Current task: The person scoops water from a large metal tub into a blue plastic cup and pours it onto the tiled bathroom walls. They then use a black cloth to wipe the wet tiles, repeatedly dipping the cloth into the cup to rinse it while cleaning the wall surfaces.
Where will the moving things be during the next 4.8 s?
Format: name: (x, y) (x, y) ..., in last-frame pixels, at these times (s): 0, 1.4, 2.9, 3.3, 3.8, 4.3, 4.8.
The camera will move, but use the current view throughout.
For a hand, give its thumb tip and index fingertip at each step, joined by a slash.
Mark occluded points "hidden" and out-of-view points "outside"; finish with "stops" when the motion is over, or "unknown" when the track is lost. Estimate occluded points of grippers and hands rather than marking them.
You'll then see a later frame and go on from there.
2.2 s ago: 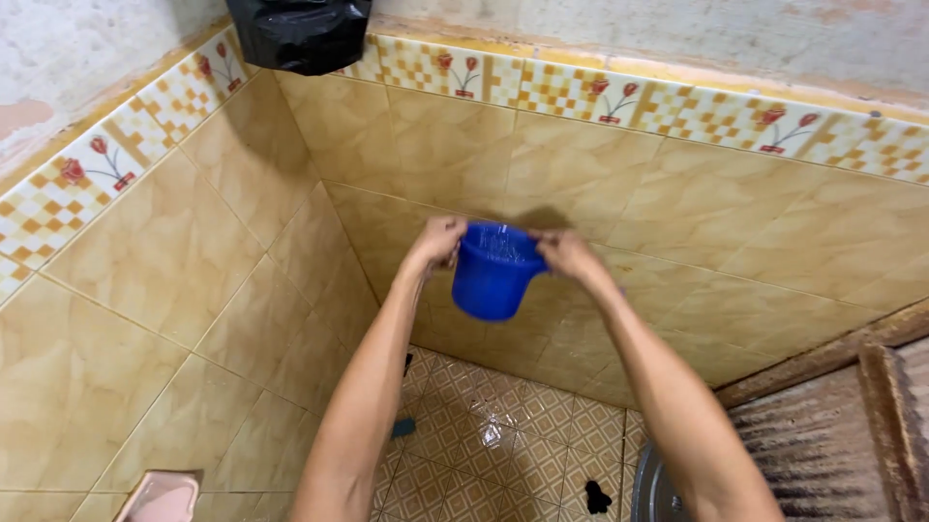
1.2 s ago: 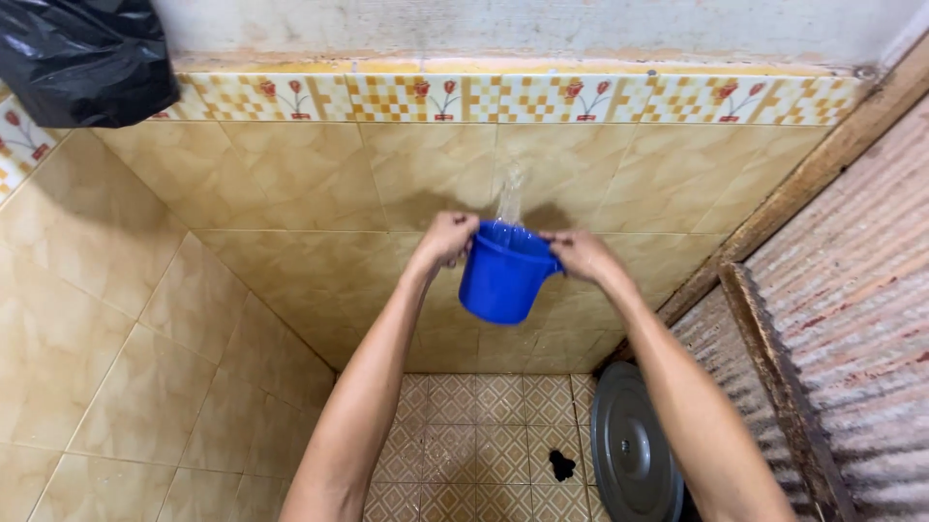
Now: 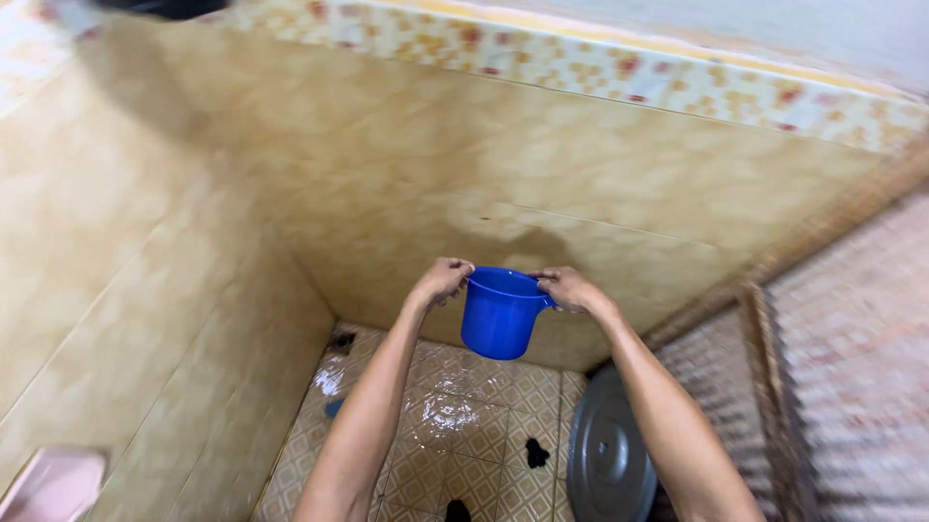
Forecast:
blue plastic cup with handle: (502, 312) (343, 426) (317, 398) (295, 401) (297, 380) (502, 364) (680, 249)
left hand: (471, 268)/(471, 270) (300, 436)/(300, 422) (274, 404)/(273, 399) (256, 412)/(250, 402) (261, 392)/(254, 383) (464, 346)/(464, 332) (646, 211)/(649, 208)
right hand: (539, 282)/(528, 278) (374, 414)/(373, 396) (341, 376)/(357, 370) (321, 369)/(334, 375) (326, 344)/(344, 357) (543, 353)/(553, 379) (742, 243)/(736, 267)

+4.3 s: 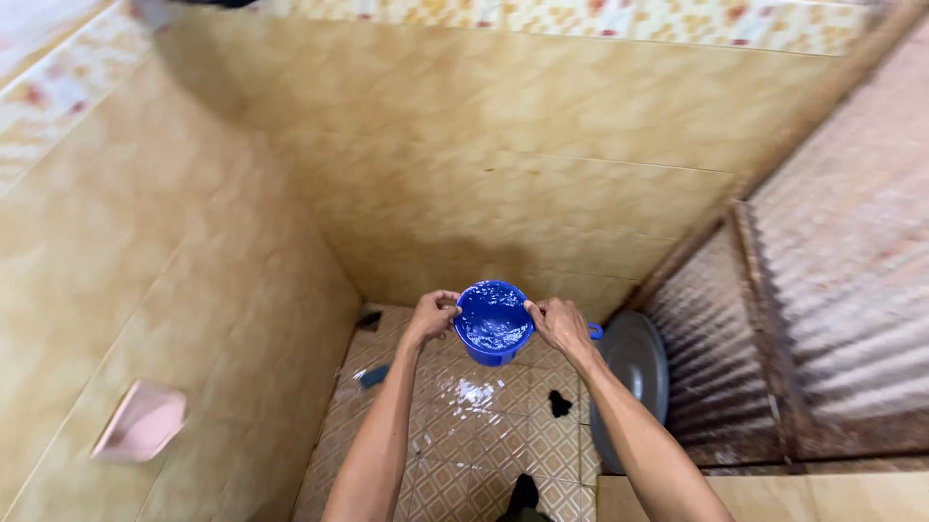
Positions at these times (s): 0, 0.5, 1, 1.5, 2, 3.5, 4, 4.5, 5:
blue plastic cup with handle: (493, 322) (653, 201) (620, 299) (575, 204) (509, 202) (390, 246) (526, 219) (567, 288) (506, 287)
left hand: (459, 311)/(459, 299) (621, 170)/(625, 167) (593, 271)/(596, 269) (546, 173)/(547, 171) (481, 171)/(483, 181) (361, 231)/(363, 223) (504, 166)/(501, 184) (544, 238)/(545, 251) (476, 260)/(479, 258)
right hand: (528, 305)/(540, 329) (705, 184)/(703, 209) (658, 271)/(674, 288) (617, 180)/(621, 200) (538, 162)/(558, 181) (407, 216)/(428, 238) (569, 190)/(579, 214) (613, 261)/(618, 283) (536, 264)/(549, 282)

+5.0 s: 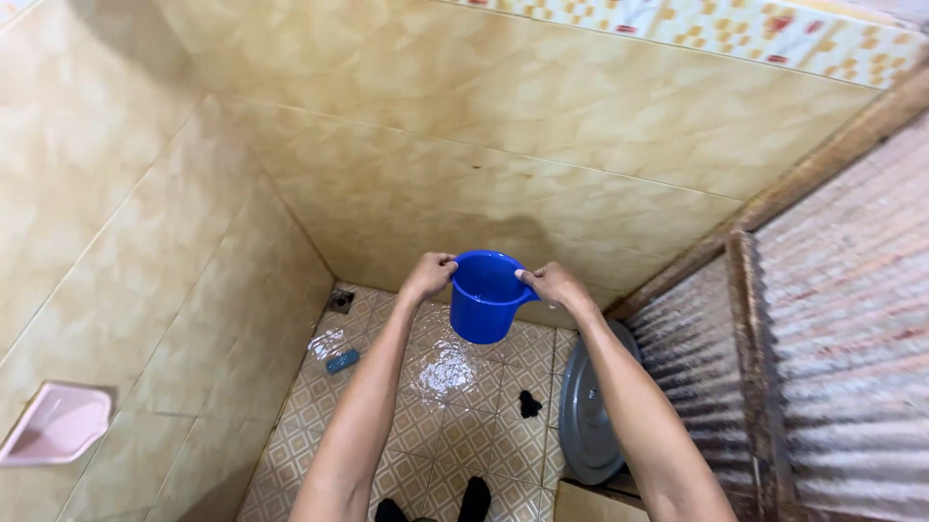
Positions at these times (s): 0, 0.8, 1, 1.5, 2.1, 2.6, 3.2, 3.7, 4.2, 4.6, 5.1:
blue plastic cup with handle: (486, 296) (303, 351) (310, 361) (313, 404) (305, 371) (315, 408) (290, 432) (279, 422) (431, 356) (464, 361) (478, 374)
left hand: (456, 263)/(460, 260) (281, 360)/(282, 348) (280, 373)/(282, 363) (287, 414)/(286, 401) (292, 397)/(288, 389) (283, 415)/(294, 411) (264, 445)/(268, 446) (252, 431)/(257, 437) (408, 348)/(408, 352) (448, 350)/(446, 352) (462, 360)/(461, 363)
right hand: (520, 277)/(532, 297) (335, 341)/(348, 330) (341, 352)/(352, 344) (343, 394)/(354, 372) (347, 371)/(341, 345) (330, 395)/(341, 377) (309, 407)/(323, 394) (295, 396)/(309, 390) (448, 345)/(456, 349) (480, 358)/(489, 363) (493, 375)/(502, 377)

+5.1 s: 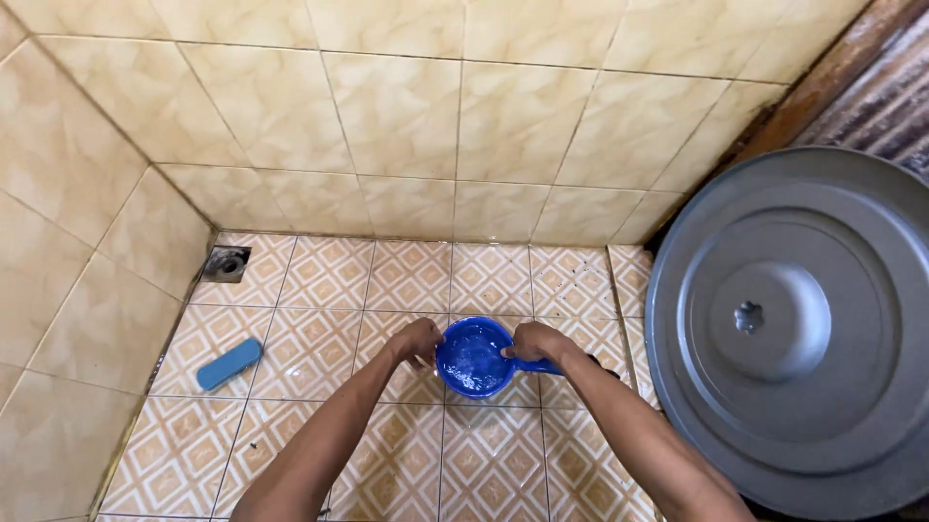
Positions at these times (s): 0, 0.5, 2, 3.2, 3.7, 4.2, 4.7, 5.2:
blue plastic cup with handle: (476, 357) (492, 360) stops
black cloth: (598, 365) (598, 365) (556, 297) (496, 324) (490, 355) (502, 307) (494, 355) (510, 307)
left hand: (443, 340)/(441, 348) (462, 343)/(461, 351) (525, 303)/(518, 297) (484, 324)/(479, 310) (483, 377)/(479, 366) (495, 309)/(487, 293) (493, 390)/(478, 372) (505, 303)/(500, 289)
right hand: (505, 354)/(521, 357) (524, 350)/(537, 365) (562, 299)/(556, 290) (512, 331)/(515, 314) (505, 375)/(505, 368) (527, 295)/(526, 287) (511, 374)/(507, 374) (533, 305)/(521, 301)

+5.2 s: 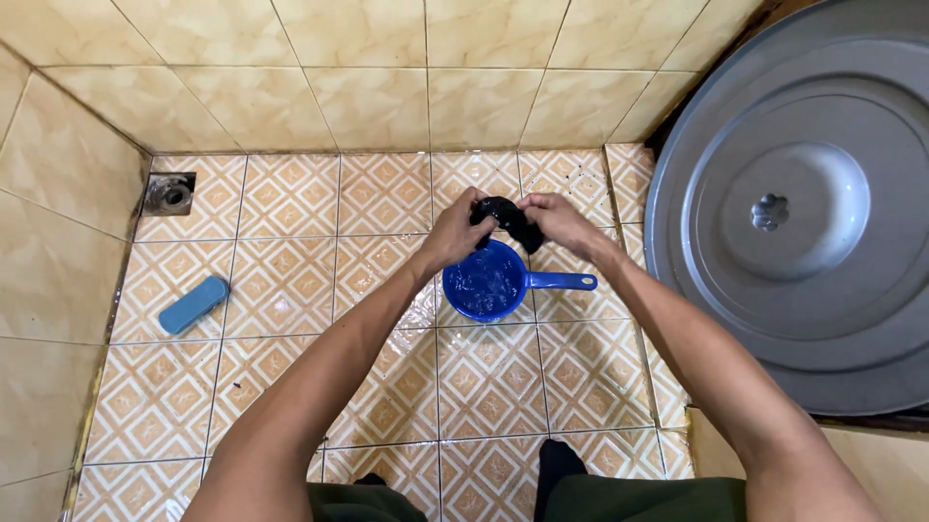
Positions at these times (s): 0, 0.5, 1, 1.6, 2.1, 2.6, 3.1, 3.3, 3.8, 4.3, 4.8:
black cloth: (505, 218) (472, 210) (436, 193) (410, 217) (427, 207) (487, 226) (488, 265) (482, 279) (492, 179) (486, 103) outside
left hand: (493, 218)/(487, 202) (467, 196)/(454, 184) (413, 206)/(432, 163) (415, 231)/(399, 226) (435, 226)/(425, 200) (486, 228)/(472, 200) (476, 269)/(474, 251) (463, 291)/(464, 286) (479, 206)/(469, 185) (458, 113)/(456, 87) outside
right hand: (525, 217)/(511, 213) (455, 238)/(467, 204) (424, 218)/(428, 205) (421, 205)/(420, 205) (436, 216)/(436, 196) (490, 244)/(492, 221) (507, 272)/(503, 255) (499, 282)/(500, 286) (529, 173)/(512, 161) (514, 106)/(506, 82) outside

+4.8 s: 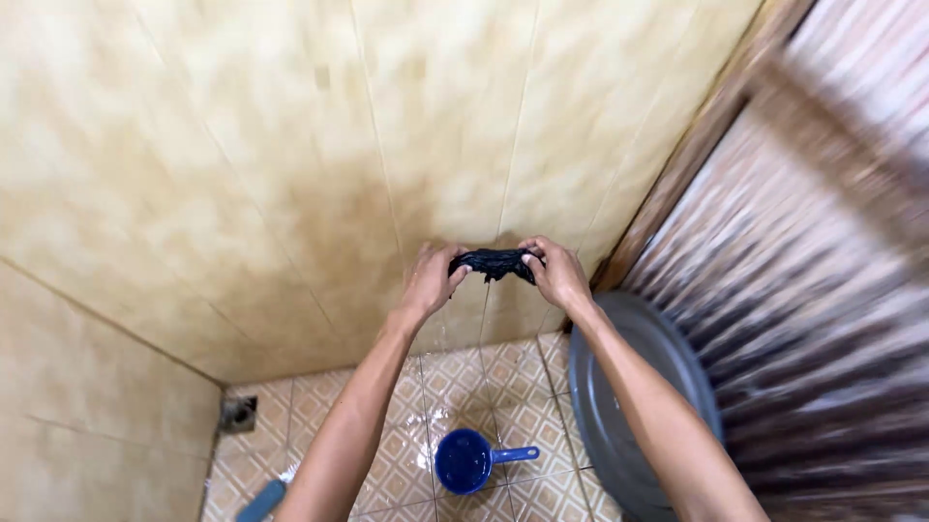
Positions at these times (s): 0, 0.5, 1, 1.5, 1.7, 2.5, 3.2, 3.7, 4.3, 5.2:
black cloth: (495, 262) (635, 8) outside outside outside (684, 2) outside (597, 19) outside outside
left hand: (468, 270)/(468, 255) outside outside outside outside (624, 41)/(655, 19) outside (534, 48)/(547, 41) outside outside
right hand: (527, 257)/(519, 243) (665, 18)/outside outside outside outside outside outside (640, 15)/(644, 10) outside outside

